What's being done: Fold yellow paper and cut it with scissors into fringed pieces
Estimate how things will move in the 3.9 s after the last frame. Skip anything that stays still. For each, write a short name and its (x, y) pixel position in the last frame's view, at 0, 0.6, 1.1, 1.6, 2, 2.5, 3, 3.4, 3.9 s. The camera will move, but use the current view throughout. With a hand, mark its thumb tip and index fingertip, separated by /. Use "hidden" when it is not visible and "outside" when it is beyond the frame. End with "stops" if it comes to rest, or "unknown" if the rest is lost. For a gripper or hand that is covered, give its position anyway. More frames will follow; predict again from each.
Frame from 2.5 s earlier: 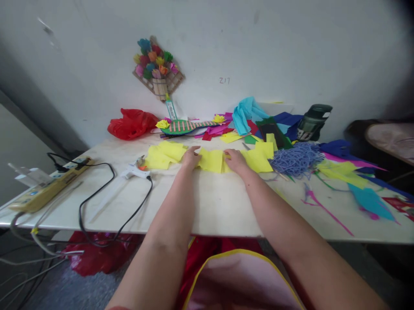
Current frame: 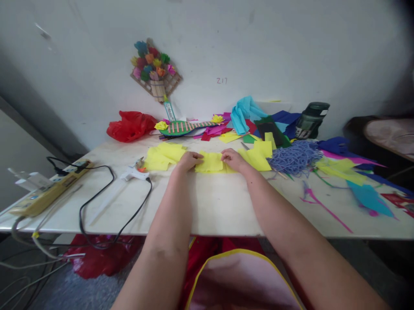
left hand: (204, 162)/(203, 158) (203, 162)/(203, 158) (202, 162)/(203, 158) (203, 162)/(203, 158) (202, 162)/(203, 158) (201, 162)/(202, 157) (202, 163)/(197, 150) (202, 163)/(200, 160) (200, 159)/(199, 160)

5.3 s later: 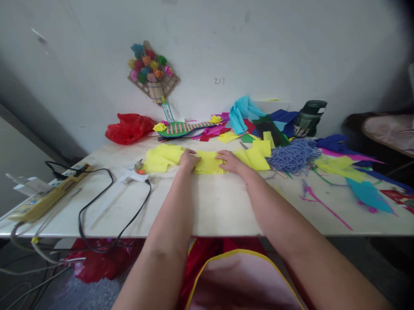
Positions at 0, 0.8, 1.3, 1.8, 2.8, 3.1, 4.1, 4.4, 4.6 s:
left hand: (200, 159)/(195, 154) (200, 159)/(196, 147) (201, 158)/(203, 150) (201, 158)/(203, 153) (199, 159)/(198, 150) (199, 160)/(198, 151) (199, 160)/(198, 151) (199, 160)/(199, 150) (199, 159)/(201, 150)
right hand: (220, 165)/(215, 159) (226, 162)/(216, 157) (228, 159)/(219, 155) (226, 159)/(219, 160) (226, 160)/(220, 161) (226, 160)/(220, 161) (222, 163)/(217, 157) stops

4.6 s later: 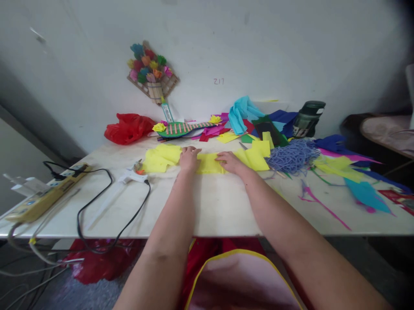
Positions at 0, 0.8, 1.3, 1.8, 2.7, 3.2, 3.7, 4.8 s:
long yellow paper strip: (209, 164) (221, 168) (222, 167) (225, 165) (235, 157) stops
left hand: (198, 159)/(201, 150) (219, 163)/(216, 156) (222, 164)/(218, 156) (223, 162)/(218, 155) (220, 166)/(216, 155) (213, 157)/(209, 149) (189, 151)/(190, 145) (197, 163)/(195, 161)
right hand: (221, 162)/(215, 161) (221, 162)/(214, 160) (223, 163)/(216, 160) (228, 159)/(223, 152) (213, 151)/(213, 144) (210, 152)/(209, 149) unknown

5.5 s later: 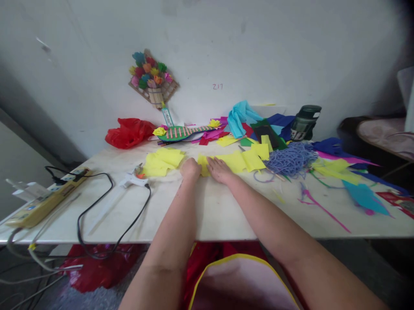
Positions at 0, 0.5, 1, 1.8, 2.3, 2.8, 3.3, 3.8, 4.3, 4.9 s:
long yellow paper strip: (233, 162) (232, 161) (232, 161) (232, 161) (234, 159) (220, 165) (233, 159) stops
left hand: (199, 166)/(196, 165) (200, 164)/(197, 163) (202, 157)/(202, 163) (208, 164)/(205, 162) (209, 166)/(206, 163) (211, 166)/(207, 162) (212, 165)/(208, 162) (212, 167)/(205, 166) (215, 165)/(214, 165) (213, 164)/(214, 166)
right hand: (207, 165)/(207, 158) (207, 168)/(207, 160) (208, 170)/(208, 161) (208, 170)/(211, 158) (212, 171)/(213, 159) (226, 167)/(221, 159) (214, 167)/(208, 161) (215, 167)/(212, 161) stops

